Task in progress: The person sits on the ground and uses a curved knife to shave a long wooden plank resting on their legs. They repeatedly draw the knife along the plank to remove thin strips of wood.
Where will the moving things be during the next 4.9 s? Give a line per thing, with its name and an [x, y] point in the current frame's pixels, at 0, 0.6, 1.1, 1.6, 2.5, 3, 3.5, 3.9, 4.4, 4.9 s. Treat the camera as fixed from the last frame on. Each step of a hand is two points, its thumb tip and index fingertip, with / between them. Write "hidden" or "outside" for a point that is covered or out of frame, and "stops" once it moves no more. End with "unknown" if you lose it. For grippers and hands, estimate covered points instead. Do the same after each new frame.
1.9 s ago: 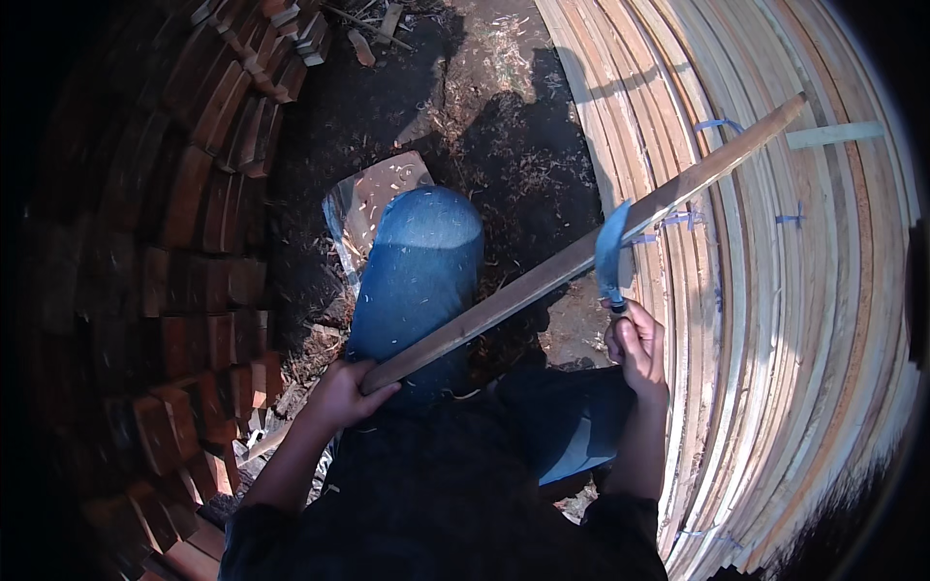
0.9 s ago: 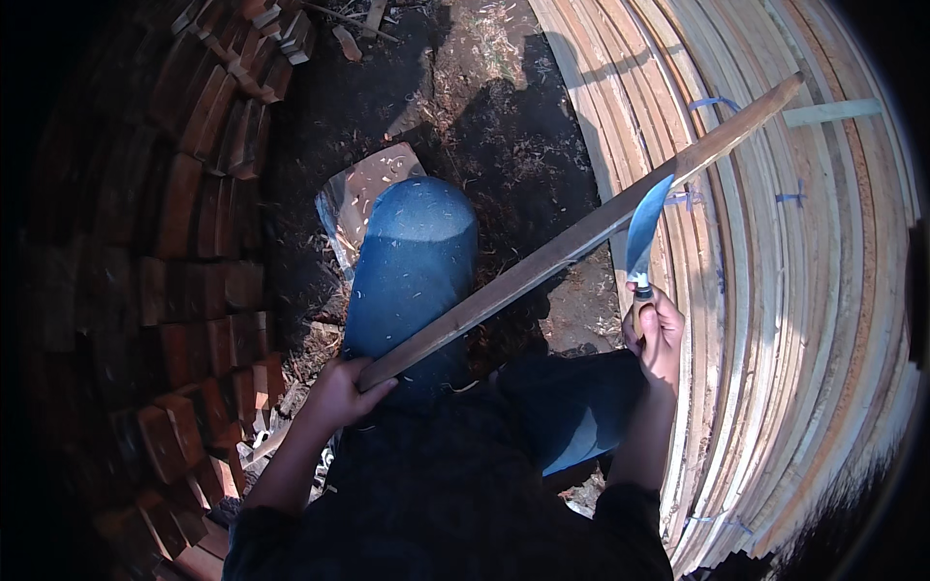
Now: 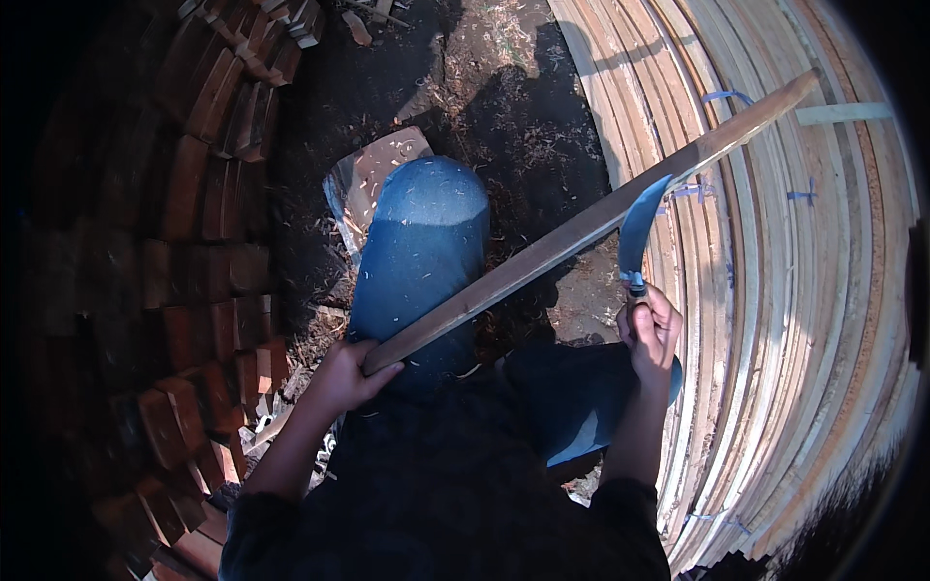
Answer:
curved knife with wooden handle: [631, 259] [667, 249] [604, 267] [538, 310] [634, 255] [568, 280] [660, 266] [562, 309] [560, 298] [561, 294]
right hand: [635, 307]/[624, 281] [665, 293]/[647, 269] [622, 309]/[622, 284] [591, 323]/[588, 300] [640, 301]/[634, 282] [592, 322]/[592, 295] [631, 316]/[628, 291] [591, 347]/[589, 319] [582, 342]/[572, 321] [584, 333]/[578, 306]

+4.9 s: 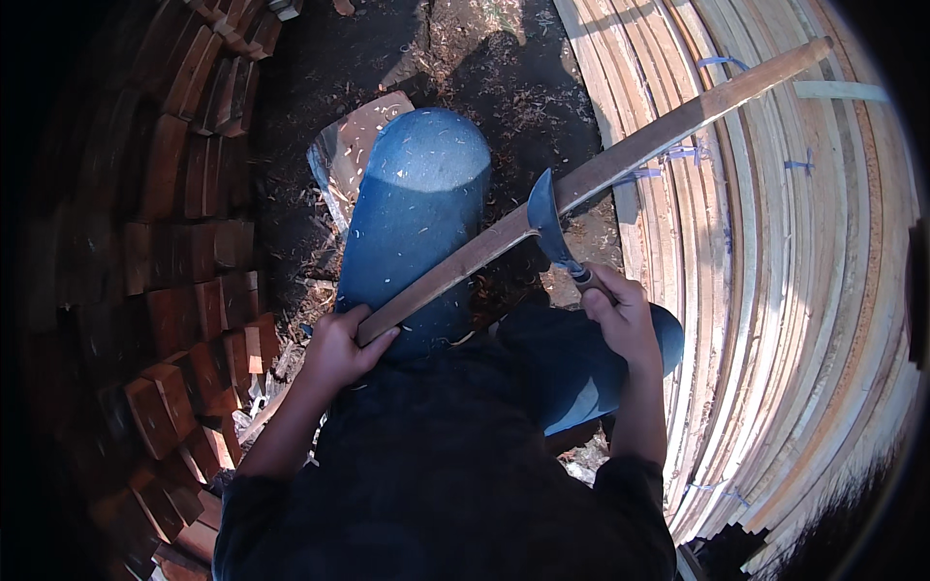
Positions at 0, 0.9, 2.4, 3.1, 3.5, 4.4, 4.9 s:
long wooden plank: [597, 174] [595, 188] [597, 198] [592, 184] stops
curved knife with wooden handle: [558, 251] [562, 258] [565, 258] [525, 268] [528, 267] [529, 269] [507, 273]
right hand: [585, 292]/[576, 264] [596, 298]/[577, 280] [612, 286]/[592, 275] [588, 293]/[557, 288] [576, 300]/[561, 282] [575, 306]/[557, 292] [550, 312]/[505, 312]

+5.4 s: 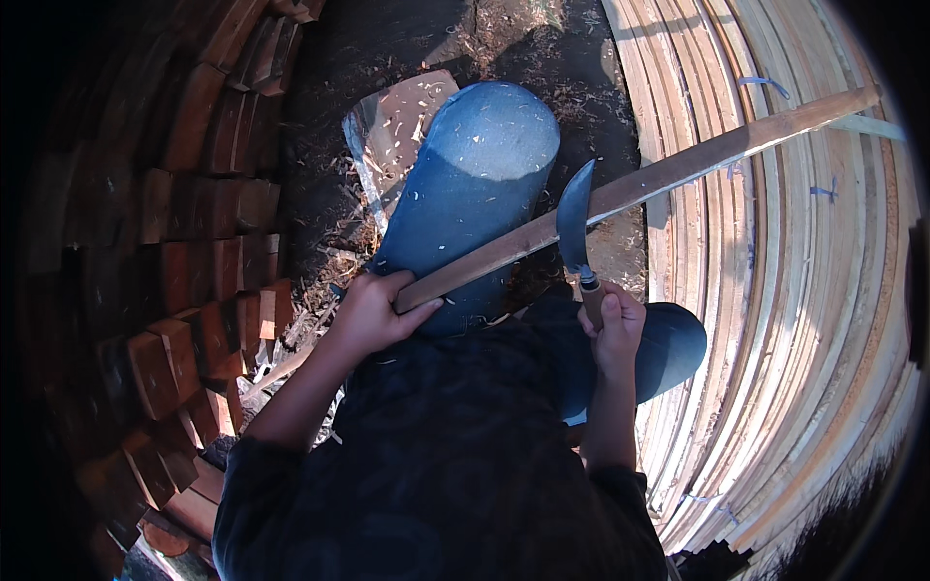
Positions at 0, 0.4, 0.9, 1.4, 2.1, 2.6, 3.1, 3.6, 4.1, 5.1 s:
curved knife with wooden handle: [575, 253] [675, 259] [683, 270] [572, 274] [565, 266] [637, 255] [611, 261] [603, 264] [665, 247] [569, 267]
right hand: [605, 298]/[579, 284] [666, 305]/[630, 284] [681, 312]/[645, 296] [606, 311]/[566, 311] [624, 302]/[596, 289] [630, 304]/[600, 293] [644, 308]/[621, 294] [644, 303]/[619, 294] [651, 298]/[623, 292] [601, 308]/[596, 288]

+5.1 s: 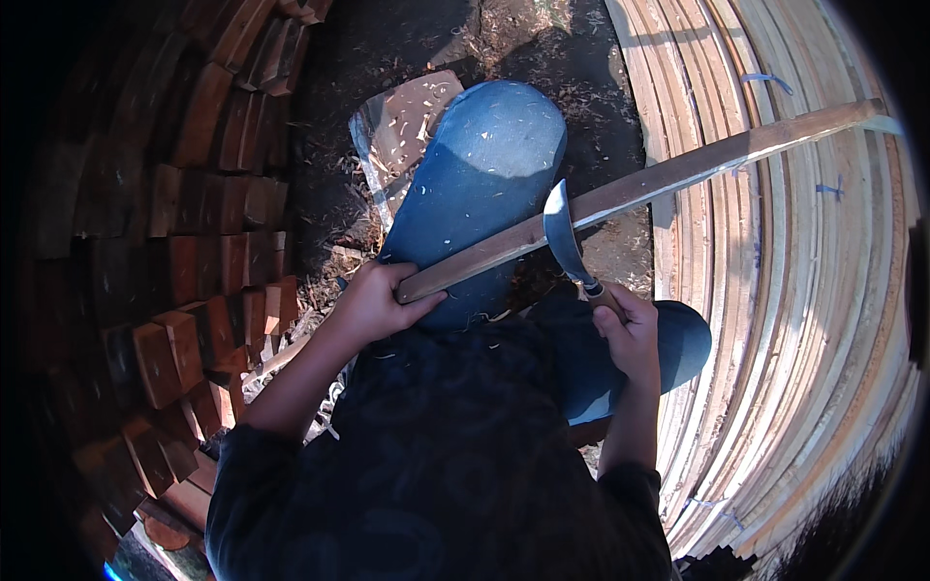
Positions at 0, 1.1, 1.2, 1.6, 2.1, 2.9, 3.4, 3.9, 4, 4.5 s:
curved knife with wooden handle: [571, 261] [532, 296] [649, 251] [551, 279] [598, 269] [565, 261] [661, 249] [686, 253] [579, 262] [578, 257]
right hand: [603, 303]/[598, 283] [592, 322]/[593, 294] [610, 314]/[606, 288] [589, 320]/[588, 293] [628, 320]/[589, 305] [587, 319]/[577, 298] [641, 307]/[618, 285] [665, 299]/[639, 280] [638, 302]/[619, 282] [625, 300]/[609, 281]

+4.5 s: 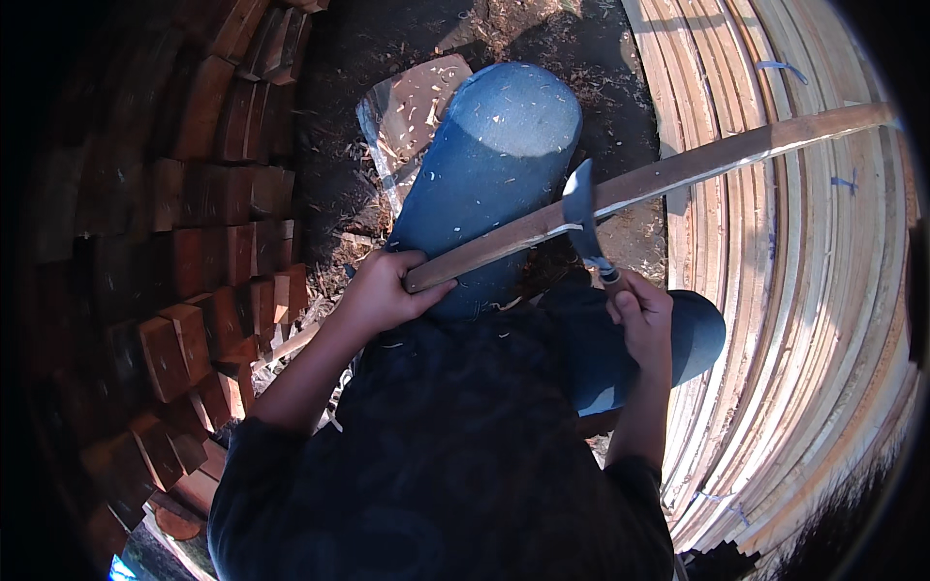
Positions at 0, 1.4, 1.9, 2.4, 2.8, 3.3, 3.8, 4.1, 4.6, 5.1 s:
curved knife with wooden handle: [587, 244] [632, 254] [620, 247] [612, 249] [610, 247] [600, 242] [586, 243] [565, 274] [640, 232] [698, 221]
right hand: [636, 290]/[620, 270] [659, 300]/[643, 281] [655, 293]/[638, 275] [662, 288]/[635, 278] [645, 295]/[634, 275] [644, 289]/[623, 276] [654, 283]/[633, 274] [627, 288]/[621, 278] [686, 280]/[672, 273] [710, 277]/[691, 267]

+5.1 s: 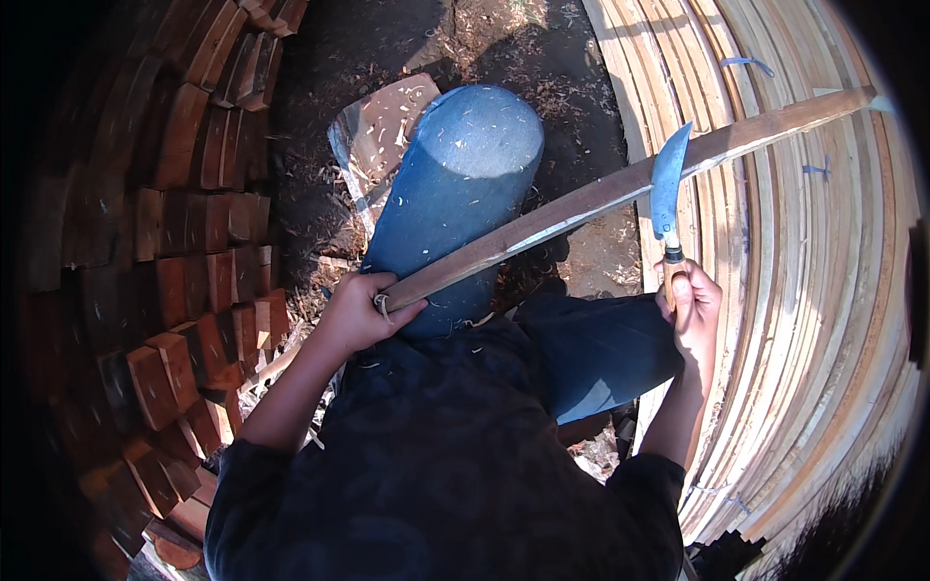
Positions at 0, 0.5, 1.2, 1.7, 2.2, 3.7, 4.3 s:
long wooden plank: [632, 182] [632, 190] [634, 191] [639, 187] [639, 188] [626, 121] [629, 130]
curved knife with wooden handle: [666, 225] [680, 220] [734, 209] [700, 212] [664, 243] [631, 211] [654, 189]
left hand: [418, 310]/[398, 302] [415, 312]/[397, 303] [415, 312]/[394, 307] [417, 311]/[398, 303] [421, 312]/[401, 302] [388, 319]/[376, 304] [405, 312]/[385, 298]
right hand: [680, 279]/[661, 271] [695, 275]/[665, 267] [708, 264]/[670, 262] [681, 269]/[656, 260] [652, 293]/[636, 283] [612, 262]/[627, 244] [647, 247]/[648, 217]

